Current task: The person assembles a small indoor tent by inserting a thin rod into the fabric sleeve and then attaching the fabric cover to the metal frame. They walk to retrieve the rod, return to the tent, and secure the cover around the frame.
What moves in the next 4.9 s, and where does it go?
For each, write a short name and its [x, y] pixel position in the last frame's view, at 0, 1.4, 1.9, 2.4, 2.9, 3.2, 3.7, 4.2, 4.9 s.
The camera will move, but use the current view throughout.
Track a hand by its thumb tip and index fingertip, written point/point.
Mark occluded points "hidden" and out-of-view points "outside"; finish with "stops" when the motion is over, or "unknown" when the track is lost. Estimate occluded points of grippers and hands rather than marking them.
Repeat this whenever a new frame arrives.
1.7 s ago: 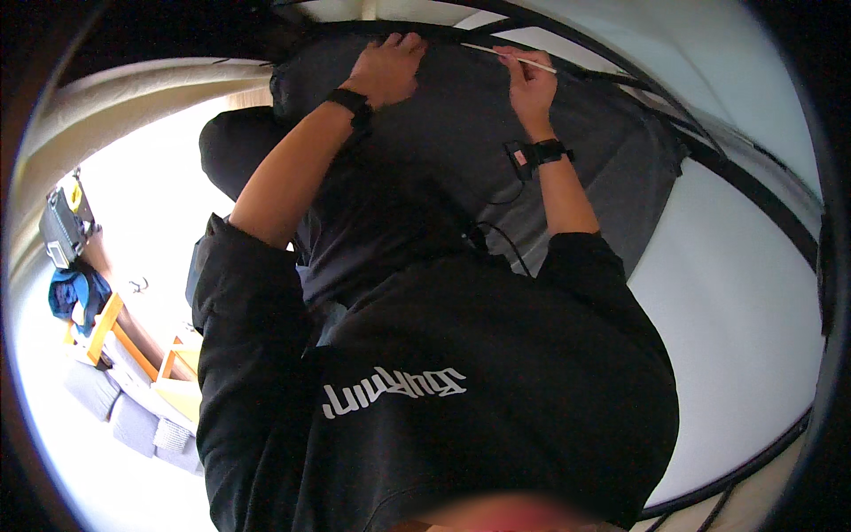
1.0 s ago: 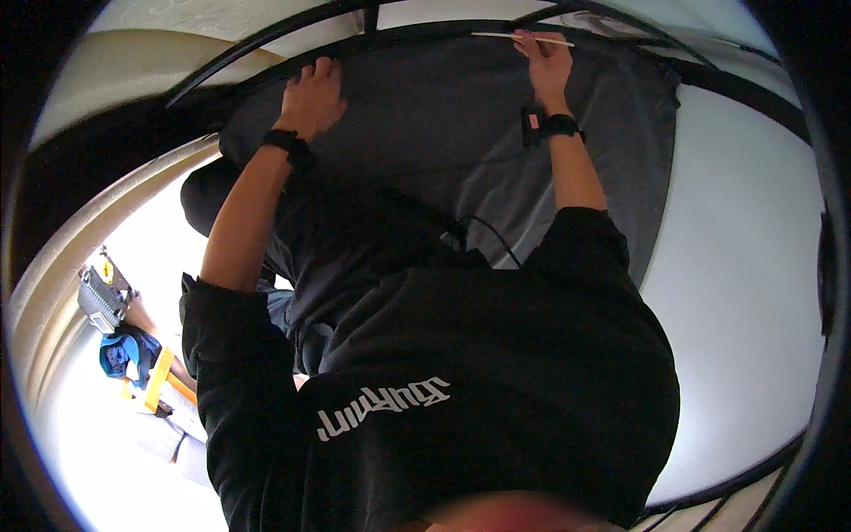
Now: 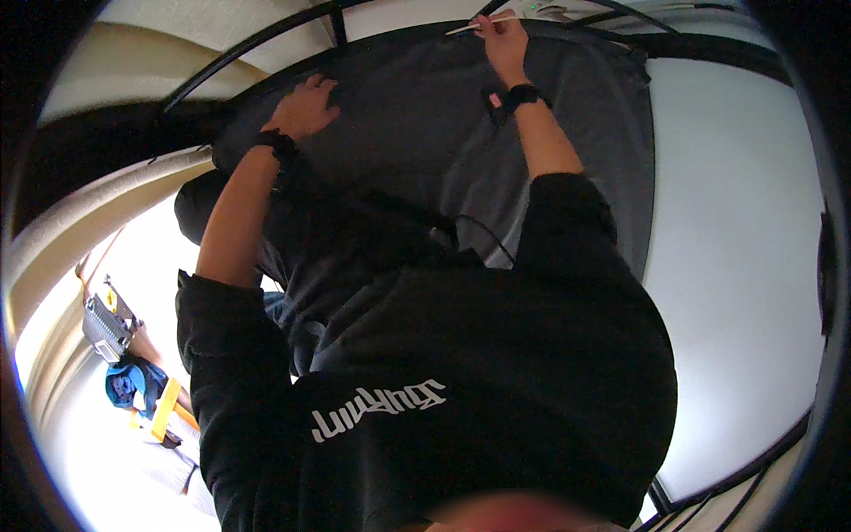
thin wooden stick: [481, 24] [764, 135] [755, 109] [347, 167] [344, 156] [339, 174] [351, 158] hidden hidden
left hand: [332, 109]/[331, 83] [303, 147]/[306, 124] [413, 154]/[402, 152] [329, 151]/[319, 144] [215, 380]/[209, 369] [279, 359]/[281, 370] [243, 403]/[248, 398] [325, 445]/[336, 449] [365, 368]/[372, 369]
right hand: [475, 20]/[484, 22] [761, 123]/[761, 123] [755, 107]/[753, 96] [320, 183]/[310, 184] [312, 161]/[315, 167] [320, 178]/[335, 178] [341, 162]/[358, 170] [664, 128]/[676, 135] [628, 188]/[634, 193]

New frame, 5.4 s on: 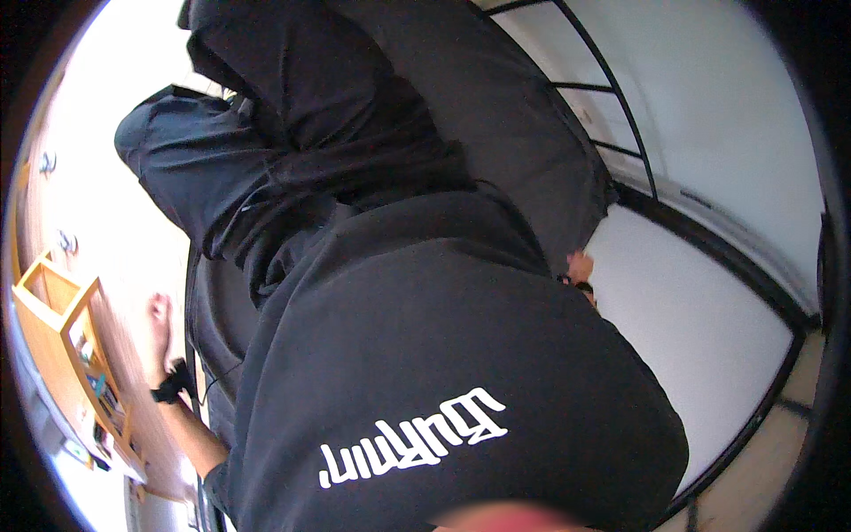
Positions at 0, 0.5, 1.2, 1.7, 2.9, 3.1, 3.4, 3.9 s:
thin wooden stick: hidden [581, 211] [535, 224] [529, 225] [579, 239] [578, 232] [586, 235] [591, 234]
left hand: [161, 297]/[158, 299] outside [538, 192]/[548, 179] [530, 187]/[549, 179] [527, 203]/[548, 196] [528, 206]/[550, 199] [530, 208]/[551, 201] [533, 211]/[553, 205]
right hand: [566, 252]/[572, 253] [598, 206]/[589, 209] [528, 219]/[537, 215] [520, 222]/[531, 218] [582, 229]/[579, 226] [579, 220]/[576, 221] [581, 214]/[576, 216] [595, 236]/[589, 229]

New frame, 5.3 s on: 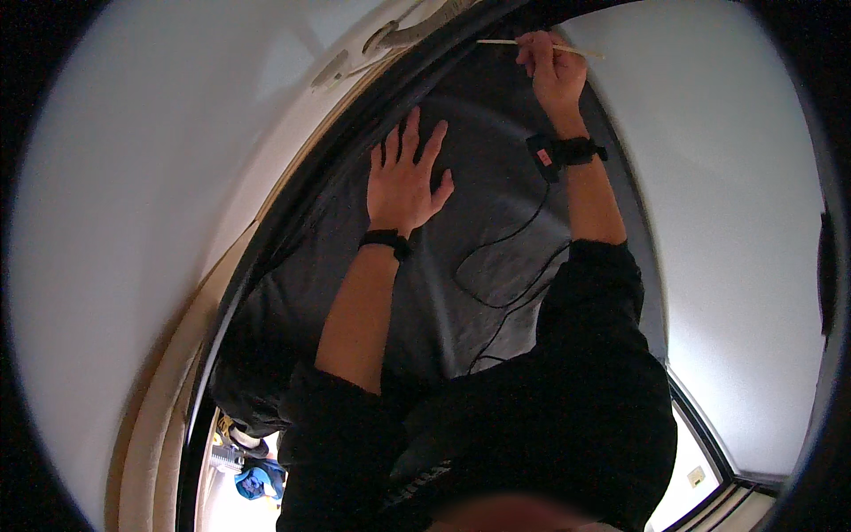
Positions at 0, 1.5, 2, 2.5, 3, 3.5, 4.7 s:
thin wooden stick: [540, 47] [478, 55] [497, 94] [499, 91] [503, 52] [498, 117] [391, 176]
left hand: [446, 169]/[446, 122] [452, 169]/[451, 125] [456, 170]/[451, 127] [463, 171]/[459, 128] [424, 189]/[406, 148] [311, 271]/[294, 248] [358, 256]/[337, 223]
right hand: [538, 34]/[516, 40] [464, 59]/[458, 56] [485, 90]/[467, 96] [483, 83]/[468, 85] [495, 51]/[476, 59] [480, 107]/[464, 108] [365, 187]/[363, 179]

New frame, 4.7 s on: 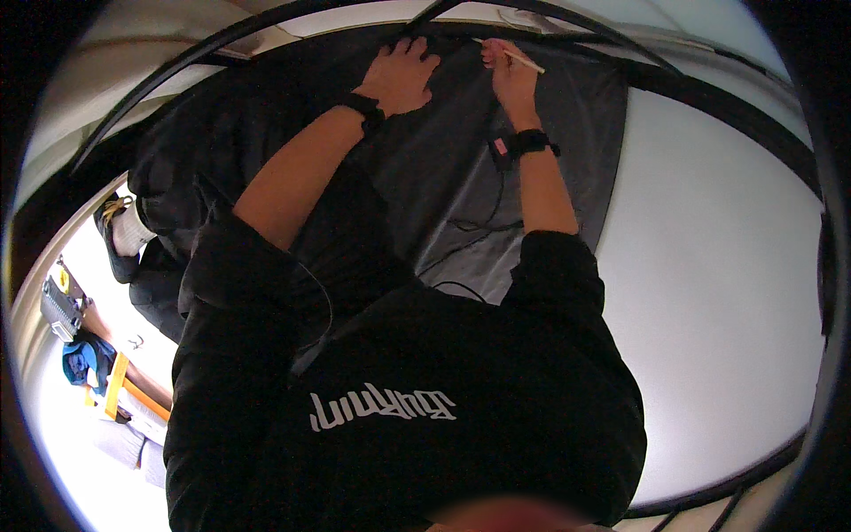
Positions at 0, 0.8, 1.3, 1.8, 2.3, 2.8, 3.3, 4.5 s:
thin wooden stick: [509, 53] [508, 21] [535, 70] [480, 153] [477, 154] [473, 157] [470, 156] hidden
dark gray fabric sheet: [425, 206] [425, 206] [424, 205] [403, 206] [396, 210] [385, 217] [408, 221] [317, 256]
left hand: [422, 86]/[432, 53] [421, 88]/[432, 52] [415, 61]/[414, 43] [337, 51]/[340, 32] [345, 46]/[349, 28] [350, 53]/[361, 25] [337, 47]/[349, 26] [359, 169]/[393, 148]
right hand: [492, 44]/[483, 43] [501, 17]/[492, 26] [518, 59]/[509, 55] [466, 151]/[489, 134] [462, 153]/[481, 134] [459, 158]/[477, 138] [455, 160]/[474, 139] [461, 199]/[485, 189]

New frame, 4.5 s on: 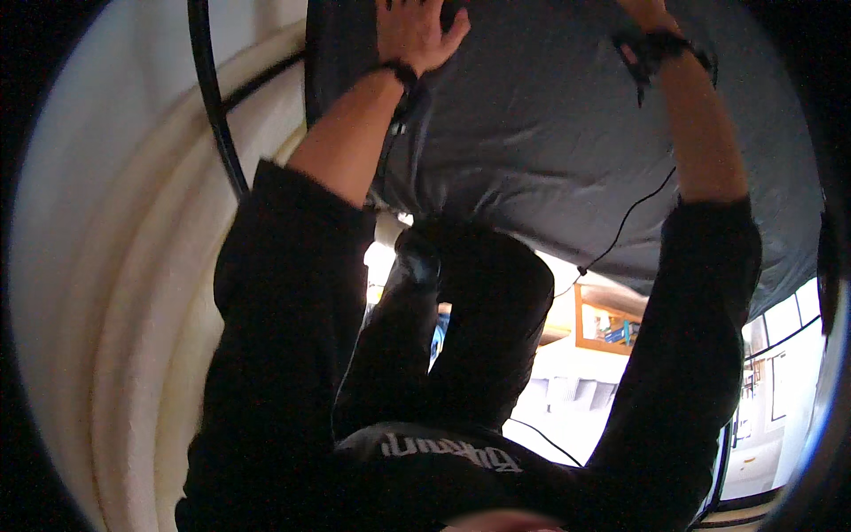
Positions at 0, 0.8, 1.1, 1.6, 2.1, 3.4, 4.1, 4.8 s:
thin wooden stick: hidden [585, 216] [633, 262] [652, 305] [667, 344] [604, 360] [620, 359] [620, 359]
dark gray fabric sheet: [558, 113] [558, 113] [558, 113] [642, 127] [705, 213] [701, 374] stops
left hand: [463, 5]/outside [410, 152]/[378, 130] [379, 127]/[348, 113] [562, 218]/[586, 208] [645, 313]/[639, 306] [602, 327]/[600, 321] [612, 318]/[610, 312] [642, 287]/[647, 280]
right hand: outside [577, 201]/[582, 189] [623, 256]/[636, 247] [648, 285]/[651, 286] [648, 308]/[660, 303] [602, 344]/[603, 342] [616, 337]/[617, 334] [674, 305]/[674, 297]

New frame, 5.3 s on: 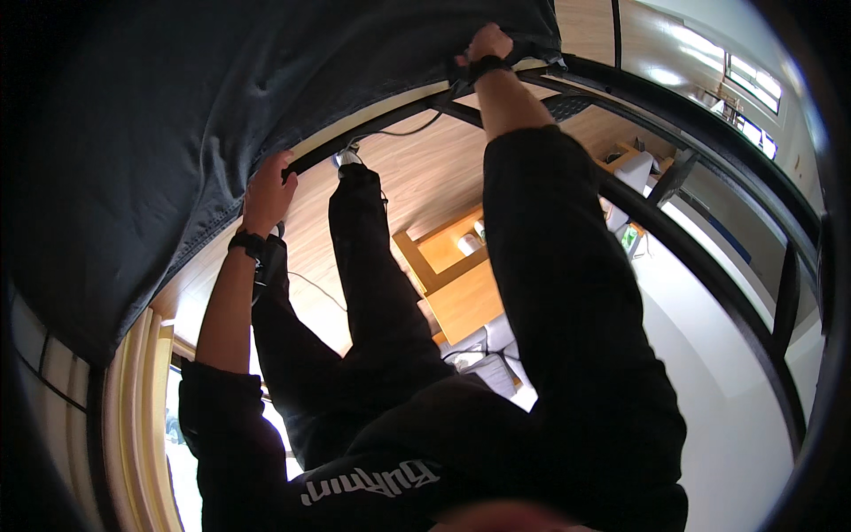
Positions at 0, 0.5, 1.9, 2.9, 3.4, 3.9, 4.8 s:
dark gray fabric sheet: [199, 93] [289, 35] [232, 43] [73, 224] [67, 240] [47, 230] hidden
left hand: [293, 172]/[288, 155] [251, 181]/[270, 185] [221, 226]/[229, 224] [128, 282]/[118, 296] [107, 294]/[101, 312] [92, 266]/[79, 261] unknown
right hand: [473, 39]/[481, 36] [522, 55]/[532, 54] [524, 37]/[539, 21] [211, 96]/[186, 83] [252, 73]/[229, 46] [180, 104]/[149, 89] unknown

